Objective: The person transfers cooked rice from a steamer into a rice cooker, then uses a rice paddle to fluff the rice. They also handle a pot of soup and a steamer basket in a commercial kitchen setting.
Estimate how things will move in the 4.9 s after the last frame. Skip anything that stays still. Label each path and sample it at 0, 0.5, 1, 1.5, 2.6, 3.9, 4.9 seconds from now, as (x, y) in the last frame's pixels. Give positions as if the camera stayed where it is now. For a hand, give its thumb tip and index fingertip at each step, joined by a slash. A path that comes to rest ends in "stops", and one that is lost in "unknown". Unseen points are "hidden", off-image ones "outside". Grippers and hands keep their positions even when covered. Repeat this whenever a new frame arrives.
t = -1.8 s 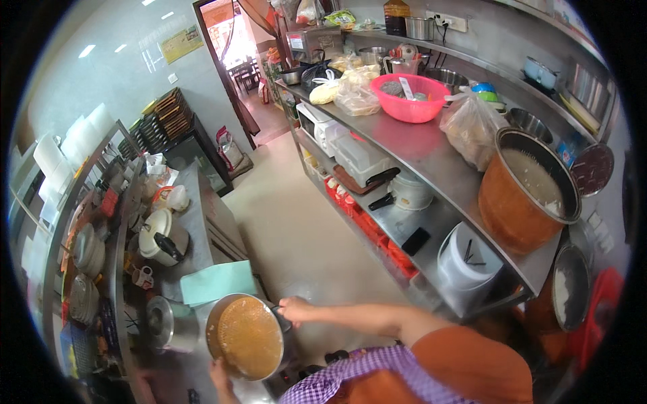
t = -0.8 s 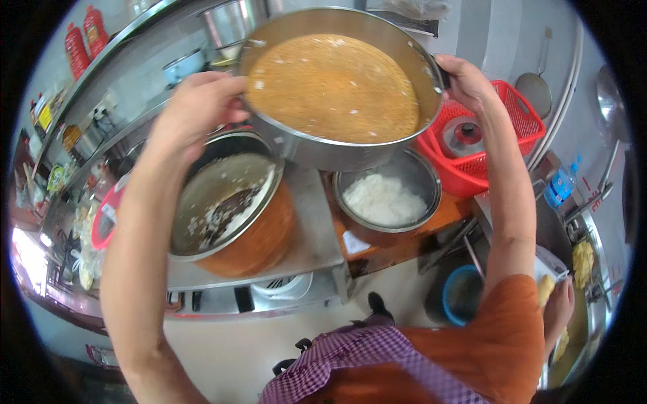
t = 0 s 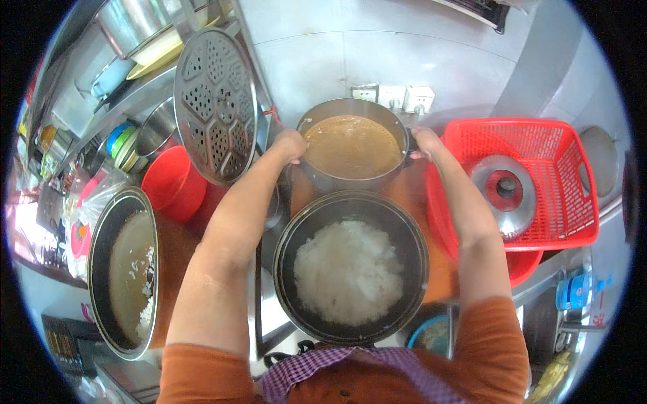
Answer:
dark inner pot of cooked rice: (351, 268) (351, 268) (351, 268) (351, 268) (356, 362) (89, 333) (62, 245)
left hand: (301, 149)/(296, 153) (304, 149)/(299, 152) (307, 146)/(300, 145) (303, 189)/(274, 180) (303, 374)/(293, 343) (94, 358)/(90, 354) (58, 251)/(58, 250)
right hand: (411, 127)/(406, 132) (415, 125)/(412, 129) (418, 126)/(413, 129) (415, 162)/(415, 170) (419, 367)/(426, 335) (89, 309)/(88, 303) (67, 238)/(69, 231)

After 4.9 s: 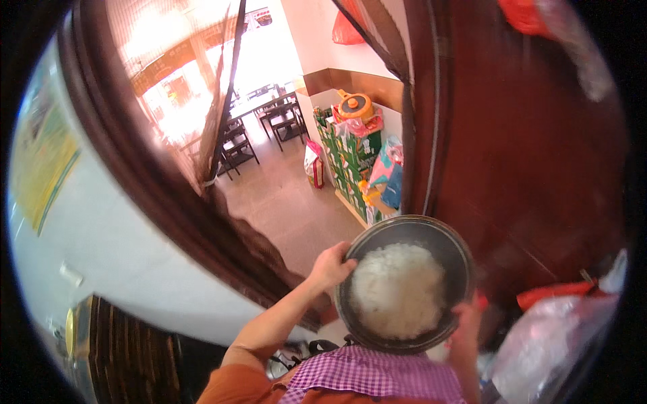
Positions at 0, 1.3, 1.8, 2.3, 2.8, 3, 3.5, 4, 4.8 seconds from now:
dark inner pot of cooked rice: (404, 284) (263, 117) (277, 96) (305, 79) (352, 69) (368, 70) (405, 75) (436, 84) (432, 82)
left hand: (353, 261)/(351, 250) (244, 114)/(244, 114) (262, 92)/(263, 91) (293, 74)/(294, 73) (342, 63)/(345, 63) (359, 64)/(362, 64) (401, 67)/(408, 68) (436, 74)/(443, 77) (452, 77)/(455, 80)
right hand: (455, 307)/(464, 283) (278, 107)/(278, 105) (287, 89)/(290, 88) (314, 72)/(317, 72) (354, 66)/(360, 65) (368, 68)/(376, 67) (397, 74)/(406, 75) (425, 81)/(430, 85) (408, 67)/(412, 70)

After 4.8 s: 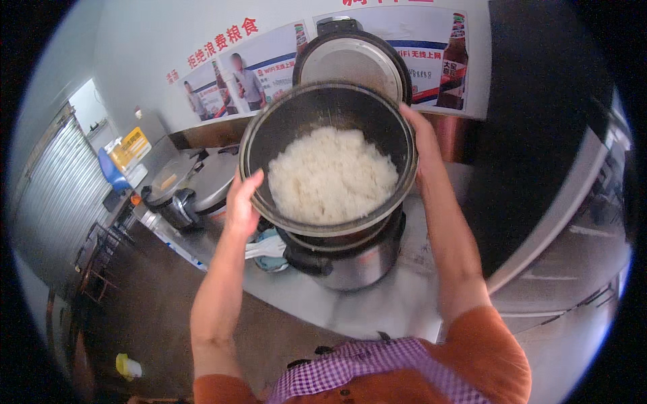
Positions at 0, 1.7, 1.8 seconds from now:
hinged silver rice cooker lid: (352, 61) (351, 190) (351, 194)
left hand: (257, 175)/(254, 157) (303, 255)/(288, 228) (307, 263)/(291, 234)
right hand: (402, 105)/(384, 107) (416, 224)/(414, 219) (413, 236)/(412, 231)

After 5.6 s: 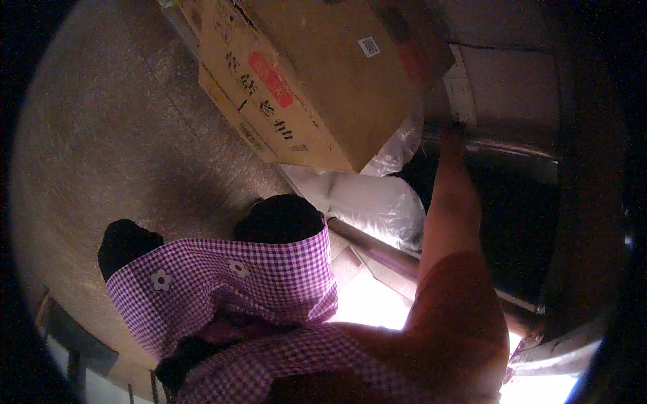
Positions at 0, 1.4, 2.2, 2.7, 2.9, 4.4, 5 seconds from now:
right hand: (442, 131)/(451, 131) (463, 108)/(468, 107) (348, 91)/(353, 83) (379, 132)/(382, 123) (376, 237)/(372, 220) unknown

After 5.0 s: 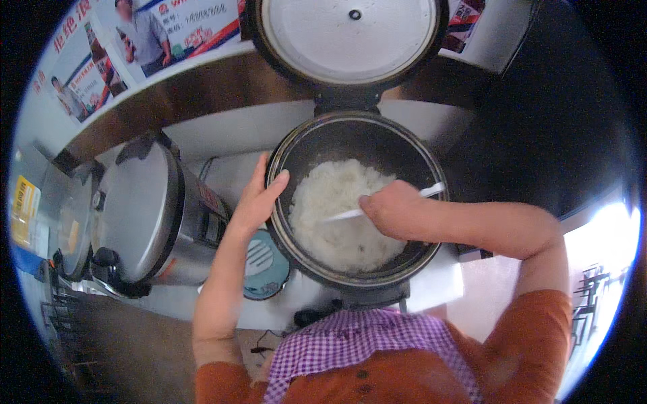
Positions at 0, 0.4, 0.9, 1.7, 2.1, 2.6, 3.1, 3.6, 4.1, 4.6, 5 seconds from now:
white slotted rice paddle: (356, 213) (354, 206) (394, 168) (395, 206) (403, 170) (396, 176) (372, 182) (425, 185) (379, 180) (377, 170) (405, 203)
left hand: (286, 166)/(268, 146) (288, 172)/(281, 151) (290, 171)/(284, 149) (292, 174)/(285, 150) (296, 175)/(292, 152) (295, 172)/(291, 149) (292, 172)/(287, 150) (292, 171)/(288, 148) (299, 173)/(294, 150) (290, 170)/(288, 149) (281, 171)/(280, 150)
right hand: (387, 204)/(385, 197) (382, 198)/(381, 191) (416, 183)/(415, 175) (416, 204)/(414, 196) (419, 184)/(421, 182) (412, 186)/(415, 181) (389, 200)/(395, 195) (437, 208)/(441, 202) (398, 208)/(399, 193) (395, 188)/(395, 177) (420, 196)/(420, 191)

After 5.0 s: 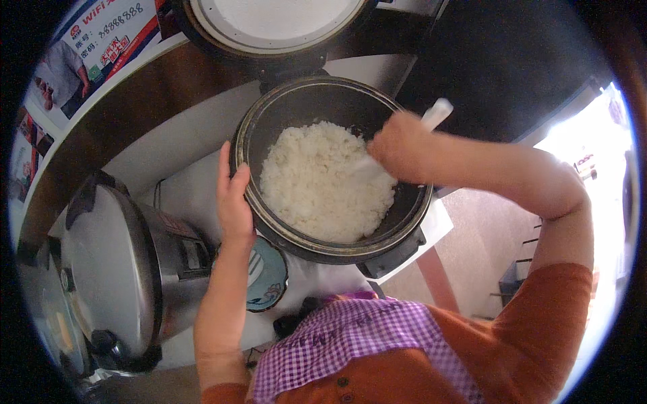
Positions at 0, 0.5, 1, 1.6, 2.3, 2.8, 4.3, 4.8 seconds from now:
white slotted rice paddle: (380, 159) (386, 164) (393, 164) (370, 131) (387, 152) (363, 102) (306, 148) (306, 193)
left hand: (244, 166)/(234, 144) (247, 168)/(236, 144) (245, 167)/(236, 142) (245, 166)/(236, 143) (247, 165)/(237, 140) (250, 165)/(240, 141) (240, 165)/(226, 156) (245, 164)/(235, 152)
right hand: (394, 147)/(392, 143) (402, 146)/(399, 143) (414, 158)/(412, 155) (381, 135)/(383, 132) (400, 147)/(398, 143) (379, 112)/(379, 108) (331, 149)/(328, 145) (323, 169)/(324, 167)

